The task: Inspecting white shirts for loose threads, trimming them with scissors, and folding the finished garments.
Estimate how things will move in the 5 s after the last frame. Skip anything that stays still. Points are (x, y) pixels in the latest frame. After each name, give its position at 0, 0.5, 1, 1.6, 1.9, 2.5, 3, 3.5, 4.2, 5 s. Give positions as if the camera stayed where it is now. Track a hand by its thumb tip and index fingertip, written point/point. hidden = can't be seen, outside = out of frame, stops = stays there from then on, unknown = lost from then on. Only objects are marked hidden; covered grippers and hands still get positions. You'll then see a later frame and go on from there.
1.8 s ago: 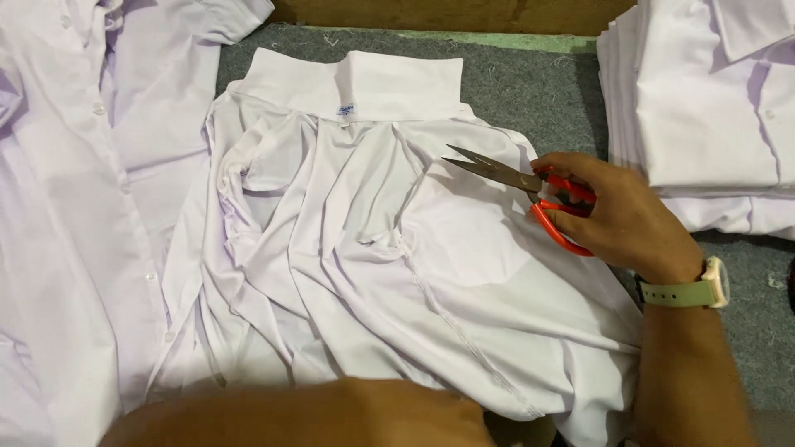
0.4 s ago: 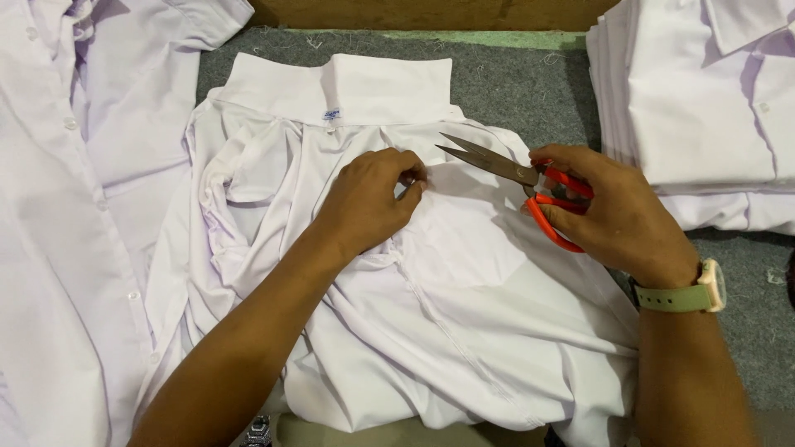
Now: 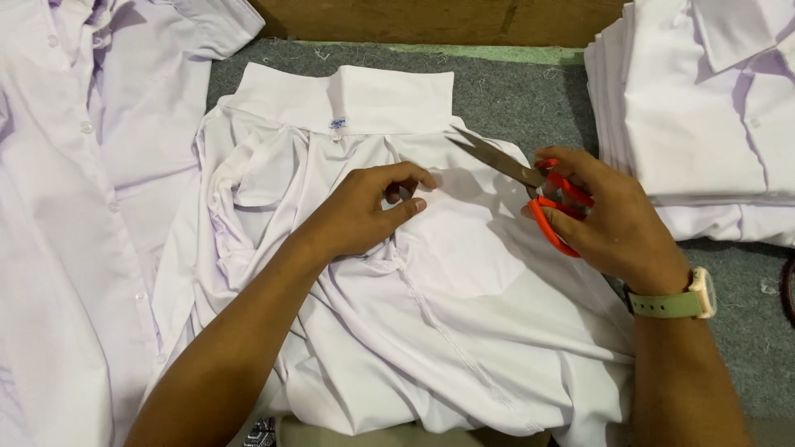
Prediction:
red-handled scissors: (535, 180) (529, 166) (519, 170) (580, 142) (568, 143) (556, 150) (548, 152) (546, 153) (545, 154) (538, 161)
left hand: (418, 207)/(432, 191) (426, 211)/(439, 201) (417, 209)/(425, 203) (415, 196)/(423, 202) (414, 194)/(419, 202) (416, 205)/(421, 209) (413, 198)/(417, 201) (418, 199)/(420, 207) (411, 194)/(419, 196) (418, 189)/(418, 197)
right hand: (541, 215)/(542, 155) (521, 206)/(533, 145) (498, 203)/(520, 143) (551, 166)/(586, 114) (536, 171)/(571, 117) (525, 178)/(559, 123) (520, 181)/(551, 125) (518, 185)/(547, 128) (518, 185)/(544, 128) (517, 198)/(537, 137)

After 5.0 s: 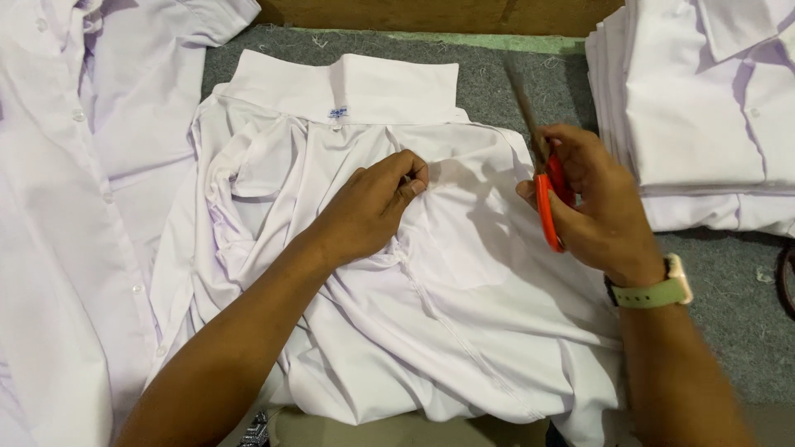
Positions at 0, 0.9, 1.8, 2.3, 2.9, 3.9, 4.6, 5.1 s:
red-handled scissors: (542, 156) (512, 221) (502, 218) (501, 219) (573, 204) (552, 98) (560, 114) (540, 126)
white collared shirt: (389, 248) (390, 253) (392, 253) (392, 253) (397, 273) (400, 262) (410, 260) (399, 262)
left hand: (419, 184)/(419, 193) (421, 187)/(428, 192) (415, 188)/(424, 198) (420, 184)/(426, 191) (431, 250)/(436, 256) (339, 135)/(327, 142) (417, 231)/(430, 172) (444, 287)/(439, 286)
right hand: (520, 194)/(540, 132) (533, 257)/(520, 203) (523, 251)/(506, 196) (518, 250)/(502, 196) (582, 240)/(581, 180) (540, 132)/(561, 72) (534, 141)/(568, 90) (522, 146)/(546, 103)

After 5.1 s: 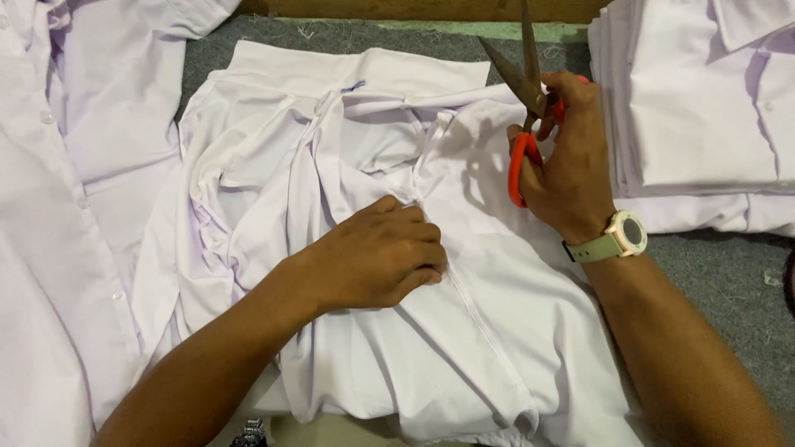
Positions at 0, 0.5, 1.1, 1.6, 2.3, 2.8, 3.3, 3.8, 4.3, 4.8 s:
red-handled scissors: (535, 104) (518, 112) (512, 116) (511, 118) (490, 145) (484, 150) (509, 134) (514, 131) (497, 146) (504, 141)
white collared shirt: (388, 248) (388, 256) (388, 256) (388, 256) (402, 255) (407, 249) (396, 251) stops
left hand: (434, 273)/(429, 272) outside outside (405, 392)/(420, 364) (359, 105)/(337, 90) (368, 136)/(330, 61) (399, 194)/(406, 142) (383, 173)/(371, 161) (397, 177)/(406, 163) (389, 162)/(400, 161)
right hand: (517, 126)/(541, 78) (506, 139)/(523, 88) (504, 147)/(522, 93) (503, 151)/(518, 96) (464, 183)/(496, 125) (496, 192)/(492, 132) (502, 169)/(517, 115) (511, 170)/(524, 117) (494, 182)/(504, 118) (496, 170)/(510, 112)

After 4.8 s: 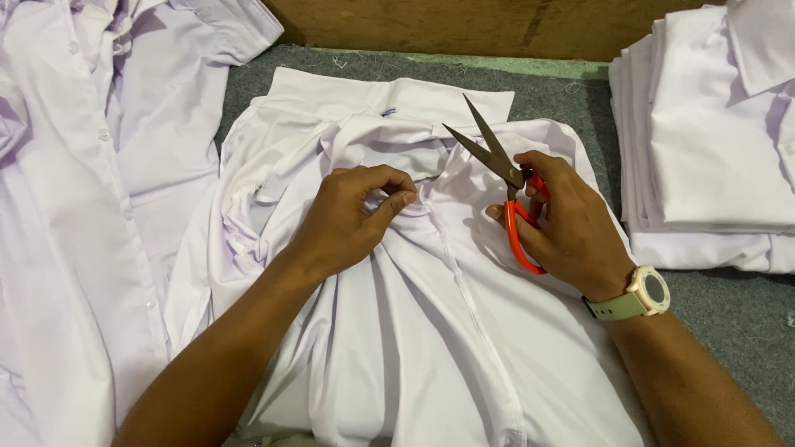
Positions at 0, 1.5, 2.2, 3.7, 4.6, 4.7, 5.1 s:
red-handled scissors: (514, 178) (531, 167) (517, 177) (553, 182) (517, 225) stops
white collared shirt: (410, 273) (412, 295) (414, 274) (414, 270) (408, 271) stops
left hand: (405, 195)/(415, 194) (413, 75)/outside (425, 196)/(424, 190) (448, 226)/(455, 208) (439, 201)/(448, 174) (431, 207)/(451, 187) (433, 210)/(441, 189)
right hand: (506, 204)/(519, 151) (498, 201)/(533, 153) (494, 205)/(521, 151) (485, 212)/(534, 156) (509, 254)/(514, 202) (511, 260)/(511, 208) (514, 249)/(514, 205)

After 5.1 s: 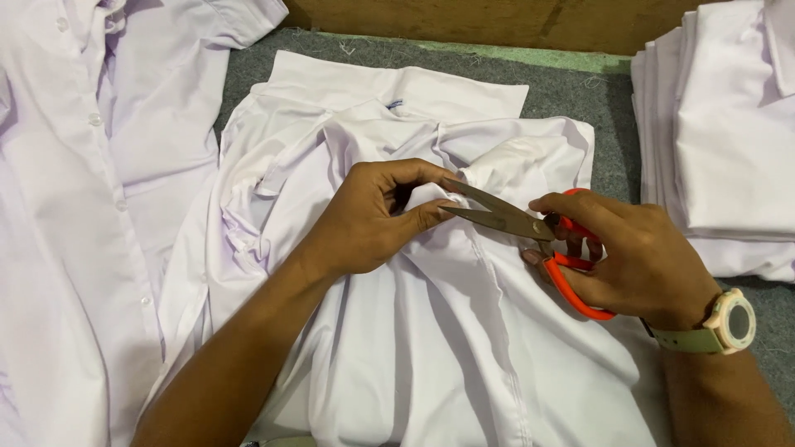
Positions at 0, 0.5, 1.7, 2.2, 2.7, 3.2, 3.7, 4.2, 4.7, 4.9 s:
red-handled scissors: (542, 231) (547, 229) (549, 229) (551, 229) (556, 224) (549, 227) (550, 227) (549, 227) (548, 227) (558, 220)
left hand: (453, 214)/(462, 191) (460, 210)/(459, 180) (454, 214)/(439, 186) (455, 209)/(430, 192) (454, 209)/(430, 192) (455, 209)/(432, 198) (455, 208)/(432, 198) (456, 211)/(436, 199) (456, 212)/(435, 201) (453, 214)/(431, 204)
right hand: (536, 256)/(539, 209) (538, 249)/(546, 204) (536, 259)/(549, 206) (542, 259)/(555, 206) (544, 258)/(557, 202) (547, 252)/(549, 205) (549, 257)/(557, 204) (538, 261)/(550, 206) (541, 266)/(555, 206) (540, 255)/(561, 197)

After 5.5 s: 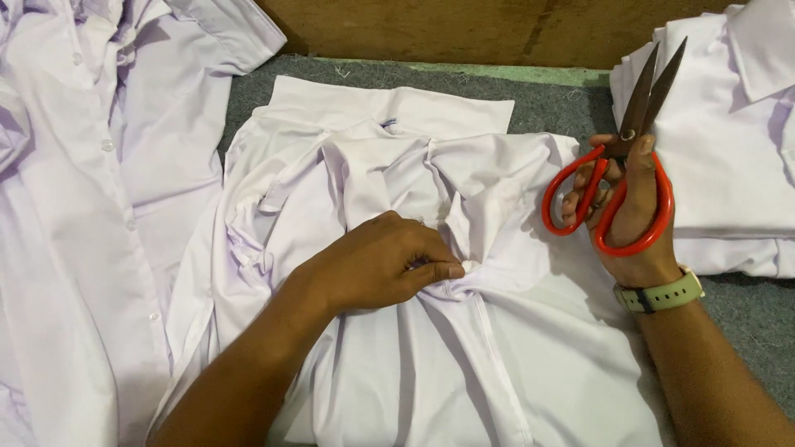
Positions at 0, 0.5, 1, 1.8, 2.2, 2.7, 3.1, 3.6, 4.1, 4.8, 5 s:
red-handled scissors: (625, 144) (634, 152) (562, 179) (722, 143) (467, 222) (534, 176) (580, 181) outside outside (714, 342) (714, 342)
white collared shirt: (416, 292) (421, 297) (415, 297) (441, 276) (433, 281) (407, 276) (423, 273) (430, 291) (436, 297) (432, 285) (410, 325)
left hand: (454, 273)/(443, 280) (298, 134)/(298, 112) (267, 151)/(261, 145) (249, 107)/(235, 91) (253, 111)/(268, 91) (242, 95)/(245, 65) (222, 119)/(227, 115) (240, 114)/(210, 56) (370, 186)/(344, 133) (214, 134)/(199, 125) (226, 103)/(229, 99)
right hand: (656, 140)/(594, 138) (611, 153)/(607, 142) (543, 201)/(579, 148) (706, 142)/(725, 145) (484, 242)/(488, 183) (552, 200)/(568, 142) (559, 186)/(608, 143) (765, 121)/outside outside (666, 315)/(684, 256) (399, 264)/(374, 237)

